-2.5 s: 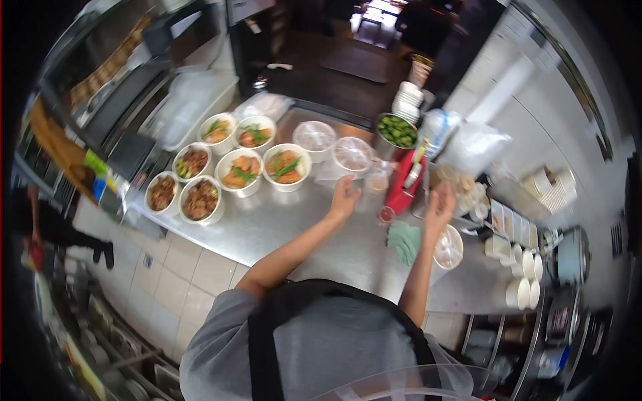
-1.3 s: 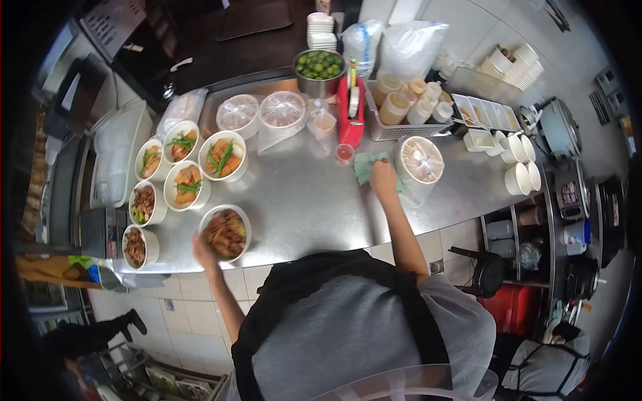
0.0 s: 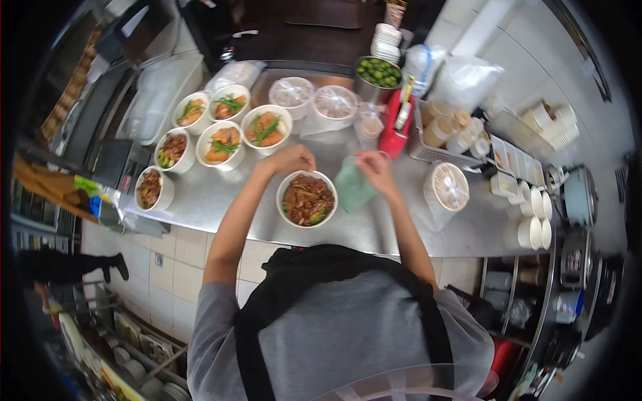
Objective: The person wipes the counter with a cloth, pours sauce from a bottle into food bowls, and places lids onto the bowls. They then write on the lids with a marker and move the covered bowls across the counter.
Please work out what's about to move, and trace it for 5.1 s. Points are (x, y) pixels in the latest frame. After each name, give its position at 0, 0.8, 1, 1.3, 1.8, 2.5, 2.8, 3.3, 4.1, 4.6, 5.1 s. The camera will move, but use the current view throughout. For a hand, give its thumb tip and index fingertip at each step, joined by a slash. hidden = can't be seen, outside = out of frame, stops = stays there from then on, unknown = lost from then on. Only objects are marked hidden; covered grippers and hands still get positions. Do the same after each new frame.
green cloth: (353, 184) (345, 199) (354, 185) (349, 194) (349, 183) (347, 188) (340, 194) (303, 204) (301, 198) stops
paper bowl of beef and onions: (307, 199) (305, 191) (304, 184) (308, 178) (318, 161) (320, 152) stops
paper bowl of beef and vegetables: (150, 189) (150, 189) (150, 189) (150, 189) (150, 189) (149, 190) (173, 200) (257, 218) (267, 213) (266, 214) (261, 211)
left hand: (311, 171)/(311, 168) (303, 162)/(298, 160) (288, 158)/(283, 158) (284, 162)/(282, 165) (297, 172)/(301, 175) (153, 194)/(159, 204) (178, 216)/(179, 219) (237, 203)/(234, 203) (251, 193)/(247, 193) (255, 188)/(251, 187) (246, 187)/(241, 185)
right hand: (358, 161)/(360, 160) (345, 189)/(336, 186) (341, 193)/(333, 192) (334, 158)/(327, 156) (340, 186)/(338, 178) (361, 174)/(359, 168) (346, 187)/(342, 182) (269, 181)/(263, 178) (287, 186)/(281, 188) (286, 184)/(280, 184) (294, 198)/(287, 200)

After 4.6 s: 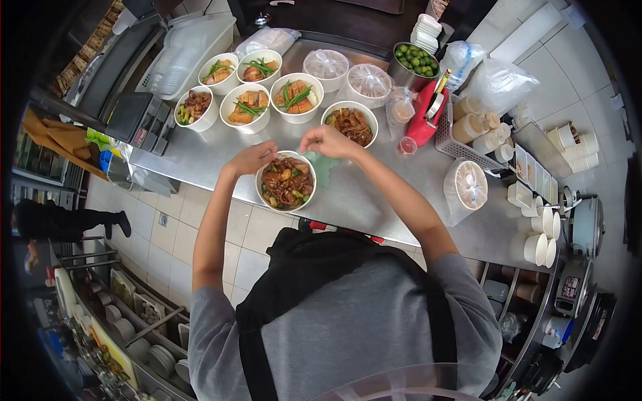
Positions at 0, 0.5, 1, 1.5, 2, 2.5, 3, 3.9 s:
green cloth: (321, 166) (320, 167) (320, 176) (316, 167) (324, 188) (409, 191) stops
paper bowl of beef and vegetables: (286, 181) (280, 177) (275, 167) (283, 149) (290, 143) (290, 143) (290, 143) (313, 166)
left hand: (278, 154)/(274, 153) (268, 151)/(263, 149) (248, 161)/(248, 165) (272, 172)/(274, 172) (323, 191)/(316, 186) (393, 192)/(402, 165) (235, 147)/(256, 136) (263, 163)/(283, 151)
right hand: (311, 153)/(305, 153) (317, 169)/(310, 171) (311, 154)/(303, 154) (314, 168)/(306, 163) (338, 174)/(331, 168) (461, 169)/(470, 162) (490, 152)/(507, 160) (478, 141)/(495, 148)

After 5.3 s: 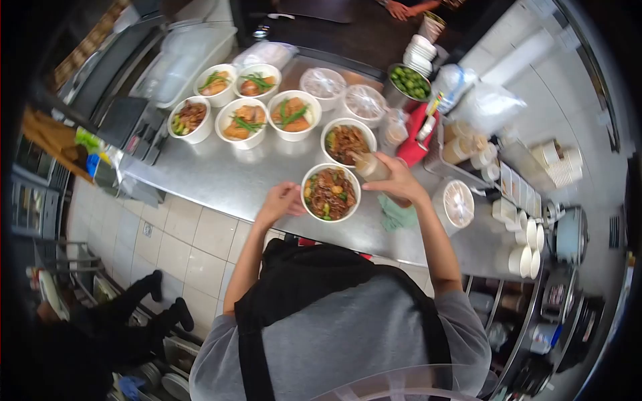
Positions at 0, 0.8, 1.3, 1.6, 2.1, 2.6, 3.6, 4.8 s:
paper bowl of beef and broccoli: (189, 118) (187, 123) (246, 183) (280, 176) (286, 177) stops
paper bowl of beef and greens: hidden (175, 153) (175, 153) (175, 153) (175, 153) (168, 151) (224, 169) (224, 169)
sauce squeeze bottle: (375, 168) (377, 183) (379, 170) (343, 160) (327, 178) (320, 148) (260, 154) (482, 159)
left hand: (300, 189)/(301, 190) (181, 138)/(186, 141) (235, 206)/(236, 206) (267, 197)/(268, 198) (238, 184)/(241, 188) (177, 161)/(176, 164) (251, 207)/(251, 202) (291, 227)/(283, 226)
right hand: (367, 190)/(369, 157) (369, 205)/(366, 173) (371, 192)/(372, 158) (344, 181)/(339, 148) (331, 199)/(324, 171) (312, 171)/(304, 132) (254, 177)/(245, 140) (473, 166)/(493, 160)

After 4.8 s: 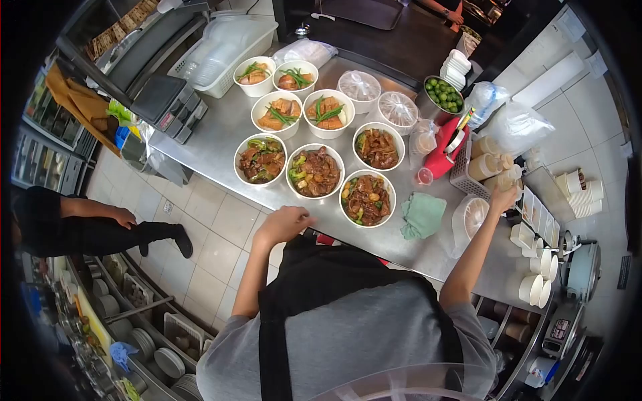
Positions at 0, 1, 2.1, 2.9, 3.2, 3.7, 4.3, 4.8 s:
green cloth: (422, 215) (424, 217) (414, 251) (332, 207) (334, 212) (322, 224) (331, 232) (351, 234)
paper bowl of beef and broccoli: (314, 171) (314, 171) (348, 192) (296, 184) (302, 183) (305, 185) (315, 186) (338, 188)
left hand: (312, 219)/(305, 218) (221, 168)/(226, 172) (329, 214)/(327, 211) (300, 156)/(301, 154) (313, 157)/(310, 155) (310, 156)/(309, 154) (306, 156)/(303, 155) (310, 184)/(313, 172)
right hand: (497, 185)/(517, 182) (430, 212)/(433, 207) (432, 239)/(428, 238) (343, 173)/(348, 171) (324, 168)/(321, 163) (332, 218)/(326, 212) (336, 223)/(334, 215) (374, 222)/(374, 213)

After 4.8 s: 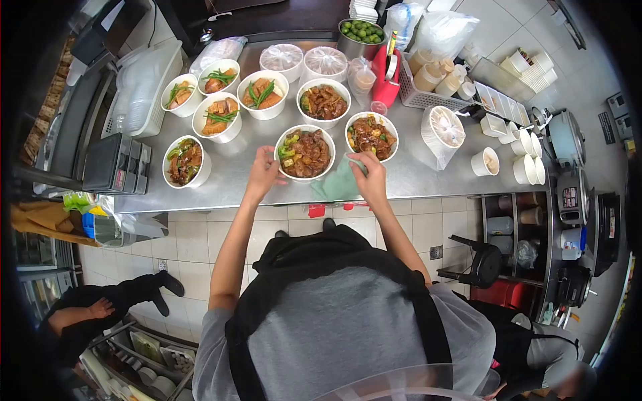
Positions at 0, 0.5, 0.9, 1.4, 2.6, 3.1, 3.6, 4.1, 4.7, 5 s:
green cloth: (337, 181) (333, 191) (333, 194) (267, 186) (224, 182) (237, 176) (207, 178) (217, 183) (223, 190) (223, 201)
paper bowl of beef and broccoli: (304, 153) (293, 162) (310, 150) (315, 148) stops
paper bowl of beef and greens: (184, 161) (184, 161) (184, 161) (184, 161) (191, 170) (181, 178) (174, 173) (176, 181) (186, 187) (183, 185)
left hand: (277, 162)/(274, 150) (263, 162)/(264, 150) (287, 164)/(280, 154) (243, 186)/(250, 184) (201, 189)/(201, 196) (157, 184)/(160, 182) (156, 158)/(161, 157) (164, 160)/(169, 161) (182, 149)/(185, 162) (184, 146)/(183, 157)
right hand: (352, 166)/(348, 157) (329, 165)/(322, 161) (334, 184)/(329, 179) (294, 180)/(291, 164) (205, 189)/(206, 183) (230, 155)/(232, 148) (197, 163)/(197, 156) (205, 161)/(203, 156) (195, 164)/(191, 165) (208, 186)/(202, 190)

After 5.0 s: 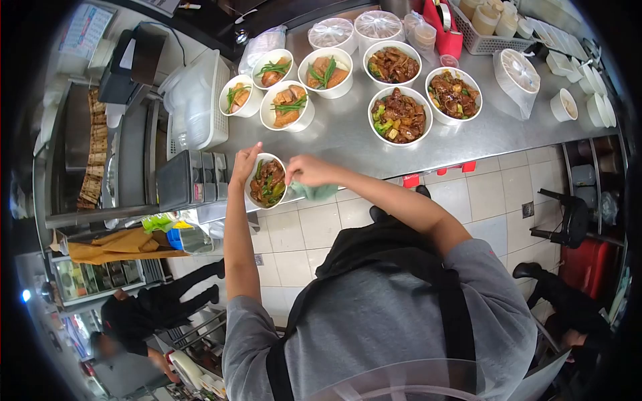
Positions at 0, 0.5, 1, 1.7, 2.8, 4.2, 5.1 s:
green cloth: (315, 189) (331, 167) (313, 178) (314, 158) (271, 127) stops
paper bowl of beef and greens: (267, 181) (264, 171) (268, 182) (271, 164) stops
clear plastic lids: hidden hidden hidden hidden hidden (171, 119) (133, 117)
left hand: (258, 144)/(260, 155) (241, 166)/(252, 163) (253, 155)/(260, 158) (246, 178)/(245, 174) (174, 75)/(165, 73) (171, 118)/(172, 116) (129, 134)/(133, 131)
right hand: (295, 178)/(290, 183) (326, 145)/(318, 143) (296, 160)/(289, 158) (323, 127)/(319, 121) (304, 149)/(305, 140) (171, 117)/(166, 115) (136, 134)/(128, 138)

